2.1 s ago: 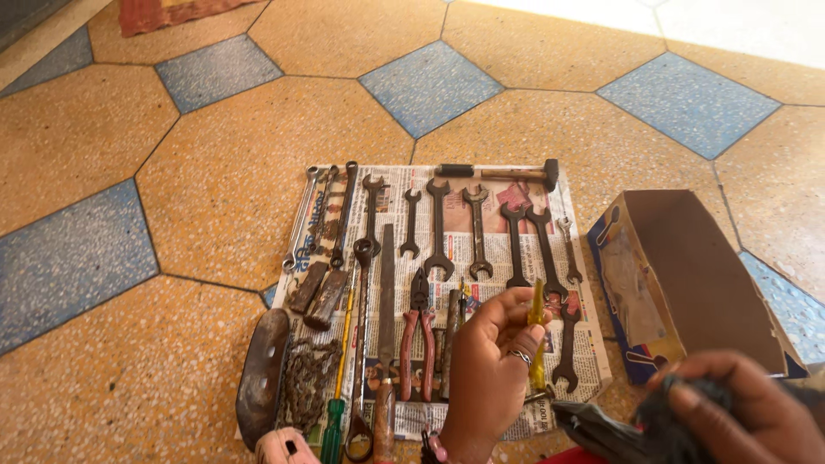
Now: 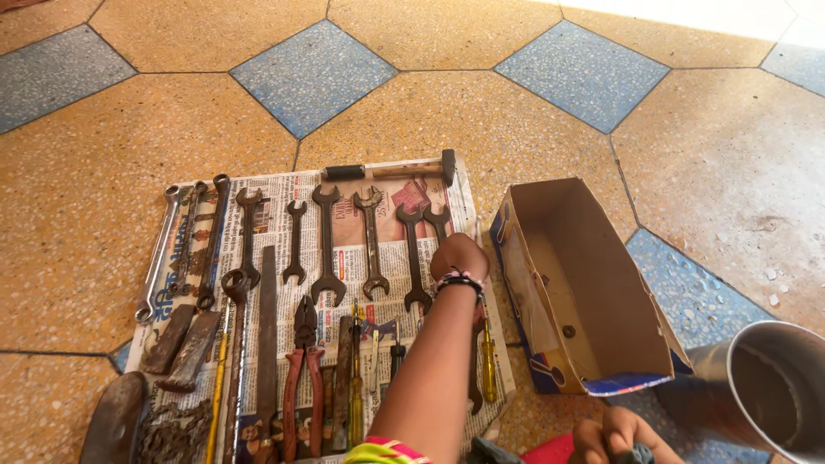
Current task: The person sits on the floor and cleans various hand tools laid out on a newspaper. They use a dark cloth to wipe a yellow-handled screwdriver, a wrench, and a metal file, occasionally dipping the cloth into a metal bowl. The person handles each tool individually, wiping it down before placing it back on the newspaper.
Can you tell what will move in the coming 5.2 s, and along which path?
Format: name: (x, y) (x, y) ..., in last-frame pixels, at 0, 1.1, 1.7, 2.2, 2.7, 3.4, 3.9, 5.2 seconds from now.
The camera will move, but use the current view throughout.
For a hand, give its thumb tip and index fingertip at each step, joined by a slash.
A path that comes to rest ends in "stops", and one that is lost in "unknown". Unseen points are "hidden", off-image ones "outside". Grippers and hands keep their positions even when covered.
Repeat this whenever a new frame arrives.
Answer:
shiny silver open-ended wrench: hidden hidden outside outside outside outside outside (333, 411)
dark grey cloth: (632, 455) outside outside outside outside outside (375, 453) (340, 449)
left hand: (473, 250)/(468, 258) outside outside/(300, 446) outside/(294, 443) outside/(290, 443) outside/(296, 447) (299, 449)/outside (303, 430)/(328, 419)
right hand: (654, 463)/(612, 446) outside outside outside outside outside (390, 435)/(374, 401) (361, 425)/(345, 409)

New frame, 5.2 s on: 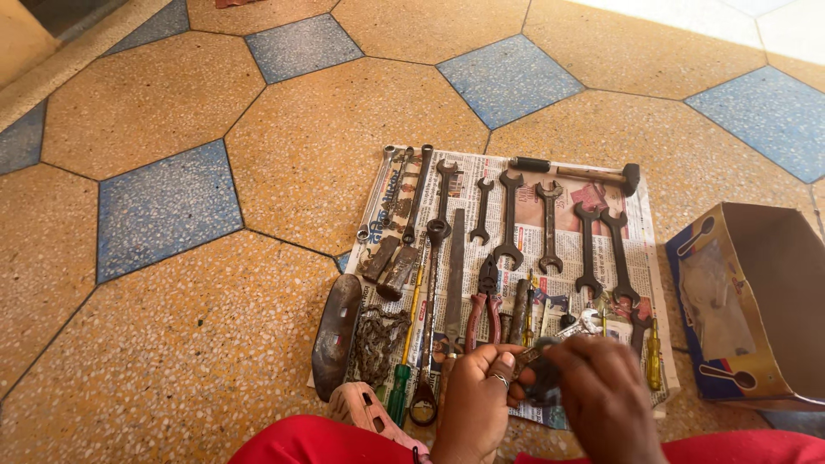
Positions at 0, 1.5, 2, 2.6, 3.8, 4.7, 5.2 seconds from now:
shiny silver open-ended wrench: (549, 344) (550, 349) (540, 343) (555, 343) (557, 364) (519, 367) (521, 370)
dark grey cloth: (544, 379) (565, 367) (546, 371) (592, 366) (616, 368) (556, 403) (553, 415)
left hand: (509, 355)/(526, 355) (512, 357)/(531, 358) (513, 358)/(522, 349) (516, 364)/(520, 358) (509, 375)/(514, 372) (515, 348)/(511, 340) (501, 340)/(496, 330)
right hand: (566, 365)/(555, 347) (593, 352)/(580, 333) (571, 359)/(562, 348) (625, 342)/(604, 315) (640, 329)/(627, 320) (534, 409)/(532, 401) (539, 414)/(536, 397)

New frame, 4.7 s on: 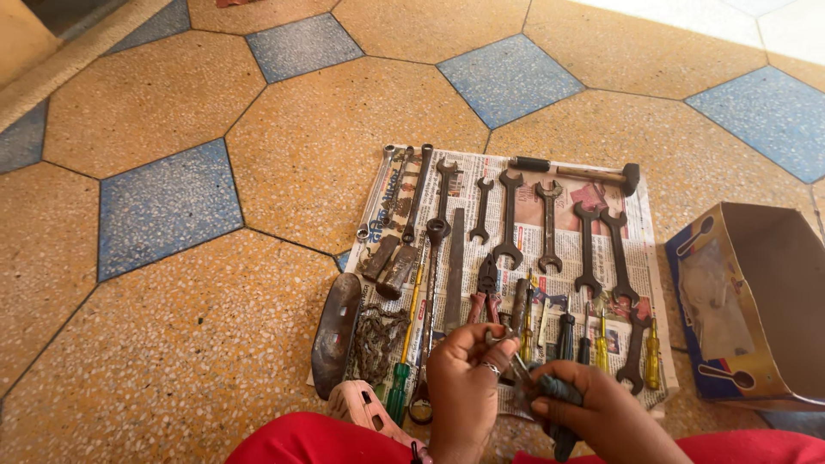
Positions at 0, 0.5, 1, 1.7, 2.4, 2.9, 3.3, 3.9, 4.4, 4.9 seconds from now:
shiny silver open-ended wrench: (520, 366) (522, 369) (536, 368) (492, 387) (490, 377) (495, 356) (476, 384) (448, 383) hidden hidden
dark grey cloth: (557, 402) (554, 415) (583, 401) (553, 404) (621, 362) (509, 413) (495, 442) (534, 423) (529, 389) (518, 400)
left hand: (515, 346)/(511, 339) (501, 338)/(496, 329) (499, 335)/(496, 332) (437, 322)/(460, 323) (444, 322)/(472, 318) (477, 343)/(510, 340) (441, 328)/(467, 326) (415, 305)/(436, 303) (498, 326)/(523, 330) (488, 326)/(503, 321)
right hand: (534, 408)/(533, 400) (539, 413)/(536, 396) (569, 394)/(580, 386) (542, 439)/(542, 421) (635, 353)/(649, 326) (503, 404)/(497, 373) (491, 424)/(491, 398) (552, 419)/(541, 390) (516, 384)/(513, 371) (499, 408)/(498, 381)

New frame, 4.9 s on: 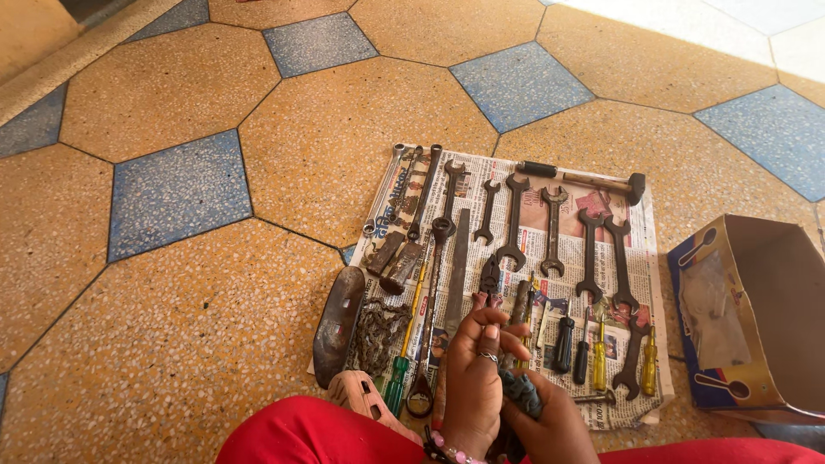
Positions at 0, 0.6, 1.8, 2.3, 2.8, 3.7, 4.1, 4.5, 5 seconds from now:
shiny silver open-ended wrench: hidden (511, 417) (480, 362) (518, 388) (493, 364) (490, 338) (520, 374) (503, 345) (534, 330)
dark grey cloth: (518, 397) (548, 391) (554, 373) (523, 364) (501, 393) (498, 374) (523, 337) (507, 377) (555, 396)
left hand: (493, 321)/(507, 317) (543, 344)/(546, 350) (441, 298)/(480, 293) (486, 318)/(527, 308) (466, 305)/(505, 302) (469, 281)/(511, 282) (501, 297)/(523, 296) (481, 281)/(521, 290) (521, 297)/(546, 307)
right hand: (499, 404)/(499, 377) (530, 385)/(530, 382) (554, 367)/(566, 338) (515, 372)/(517, 340) (505, 407)/(501, 377) (501, 390)/(499, 358) (525, 346)/(530, 315) (514, 395)/(509, 362) (535, 381)/(542, 370)

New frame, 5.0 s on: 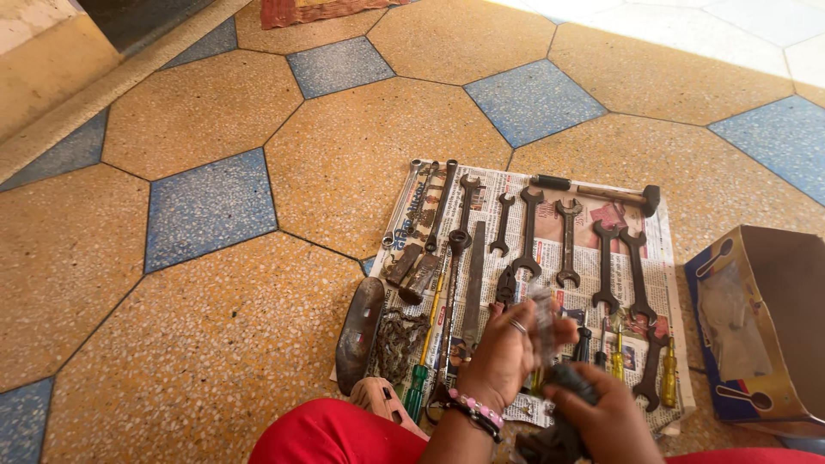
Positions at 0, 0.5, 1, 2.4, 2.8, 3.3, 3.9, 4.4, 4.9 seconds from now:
shiny silver open-ended wrench: (543, 339) (569, 337) (570, 352) (593, 366) (575, 343) (571, 351) (564, 349) (566, 350) (568, 359)
dark grey cloth: (565, 406) (603, 377) (603, 374) (619, 367) (609, 356) (597, 349) (587, 363) (587, 358) (601, 357)
left hand: (529, 306)/(554, 316) (558, 351)/(560, 345) (565, 364)/(562, 357) (579, 367)/(585, 384) (564, 353)/(573, 356) (561, 349)/(571, 359) (534, 320)/(558, 353) (544, 325)/(563, 358) (547, 328)/(568, 365)
right hand: (544, 390)/(551, 380) (597, 349)/(604, 325) (615, 329)/(614, 316) (646, 325)/(632, 319) (624, 341)/(618, 314) (595, 339)/(598, 327) (583, 354)/(583, 343) (583, 354)/(585, 340) (593, 354)/(599, 339)

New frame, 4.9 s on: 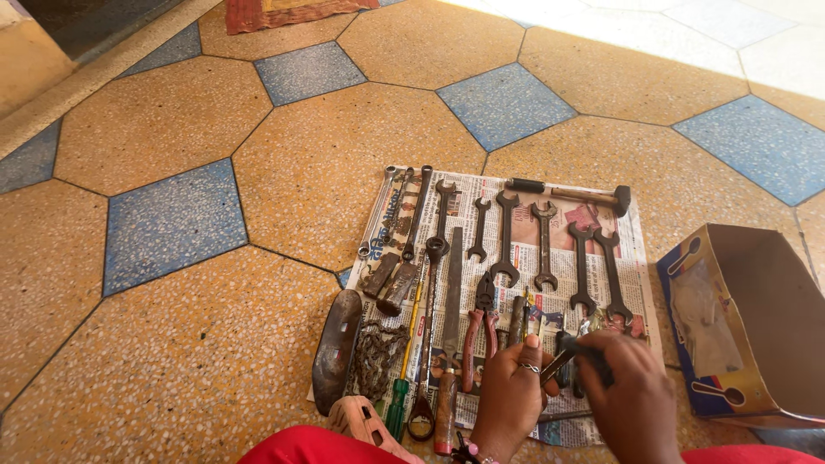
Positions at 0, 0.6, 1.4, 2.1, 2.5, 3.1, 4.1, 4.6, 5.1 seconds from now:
shiny silver open-ended wrench: (554, 365) (566, 351) (555, 363) (551, 362) (552, 360) (556, 365) (547, 366) stops
dark grey cloth: (586, 361) (567, 380) (578, 389) (570, 375) (575, 387) (582, 392) (572, 398) (572, 397) (573, 390)
left hand: (532, 334)/(554, 371) (530, 332)/(553, 370) (528, 331)/(552, 364) (521, 329)/(547, 362) (521, 331)/(547, 364) (524, 334)/(549, 367) (507, 326)/(541, 370) stops
right hand: (578, 358)/(584, 343) (563, 377)/(571, 359) (584, 354)/(590, 337) (565, 364)/(568, 350) (580, 355)/(586, 339) (584, 354)/(587, 339) (567, 364)/(579, 342) (570, 364)/(584, 344) (572, 358)/(585, 343)

